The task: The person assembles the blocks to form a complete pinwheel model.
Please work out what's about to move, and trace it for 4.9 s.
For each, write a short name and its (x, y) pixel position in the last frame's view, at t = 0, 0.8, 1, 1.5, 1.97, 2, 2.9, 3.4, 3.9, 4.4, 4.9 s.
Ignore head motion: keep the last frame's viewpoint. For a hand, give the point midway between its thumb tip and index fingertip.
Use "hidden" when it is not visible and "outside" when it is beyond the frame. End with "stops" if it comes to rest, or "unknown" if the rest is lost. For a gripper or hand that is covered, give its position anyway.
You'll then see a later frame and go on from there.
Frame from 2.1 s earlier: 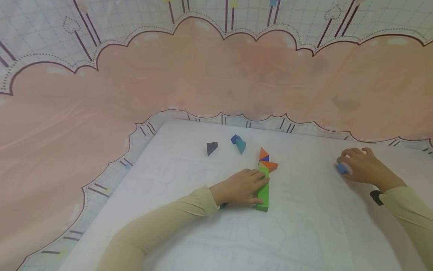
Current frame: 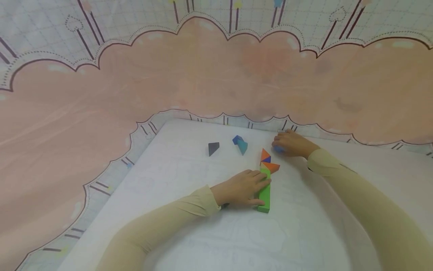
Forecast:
light blue block: (278, 149) (258, 147) stops
left hand: (263, 193) (263, 193) (263, 193) (263, 193) (260, 186) (260, 186) (256, 181) (245, 153) (249, 149) (248, 144) (251, 146)
right hand: (273, 150) (252, 147) (252, 145) (262, 146) (268, 161) (268, 162) (260, 191) stops

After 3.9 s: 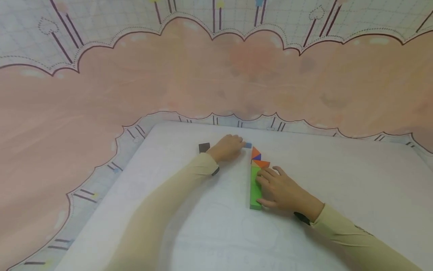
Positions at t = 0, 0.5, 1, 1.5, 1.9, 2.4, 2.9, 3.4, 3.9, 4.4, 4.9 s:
light blue block: (248, 145) (248, 145) (248, 145) (244, 151) (240, 154) (240, 154) (240, 154) (241, 152) (243, 155) (248, 155) (248, 156)
left hand: (238, 148) (237, 143) (241, 145) (237, 150) (234, 153) (235, 153) (236, 152) (234, 151) (236, 155) (242, 157) (241, 156)

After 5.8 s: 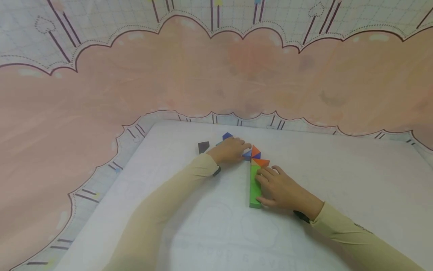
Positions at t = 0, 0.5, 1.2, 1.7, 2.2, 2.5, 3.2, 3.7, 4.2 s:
left hand: (242, 153) (243, 153) (242, 155) (240, 153) (243, 151) (243, 151) (226, 143) (204, 146) (199, 149)

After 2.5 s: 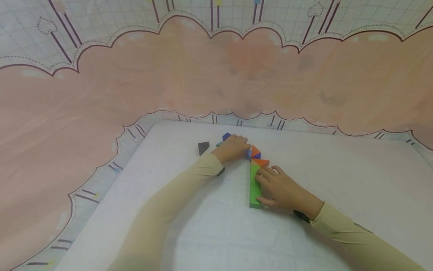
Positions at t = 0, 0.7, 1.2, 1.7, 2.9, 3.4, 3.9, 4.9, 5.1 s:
dark gray block: (204, 148) (205, 147) (205, 146) (205, 148) (238, 158) (240, 156) (243, 156) stops
left hand: (243, 151) (226, 143) (203, 145) (199, 149) (231, 156) (233, 156) (235, 155) stops

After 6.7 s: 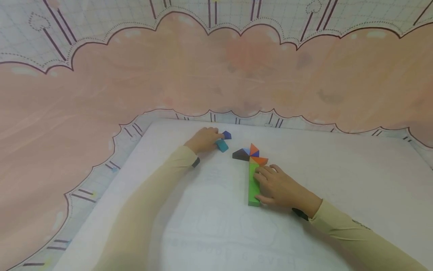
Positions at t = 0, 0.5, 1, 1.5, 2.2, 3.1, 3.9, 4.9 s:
teal block: (222, 145) (216, 140) hidden hidden (219, 139) (212, 145) (210, 152) (237, 174)
left hand: (216, 141) (212, 136) (222, 135) (218, 139) (216, 139) (207, 140) (207, 151) (234, 170)

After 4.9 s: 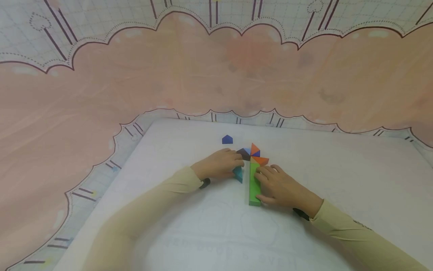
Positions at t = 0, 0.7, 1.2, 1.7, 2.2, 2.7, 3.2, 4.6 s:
teal block: (238, 174) (243, 167) stops
dark blue pentagon block: (227, 139) (227, 139) (227, 139) (227, 139) (227, 139) (227, 139) (228, 140) (223, 155)
left hand: (235, 170) (241, 163) (240, 161) (240, 162) (231, 153) (219, 138) (223, 138) (218, 154)

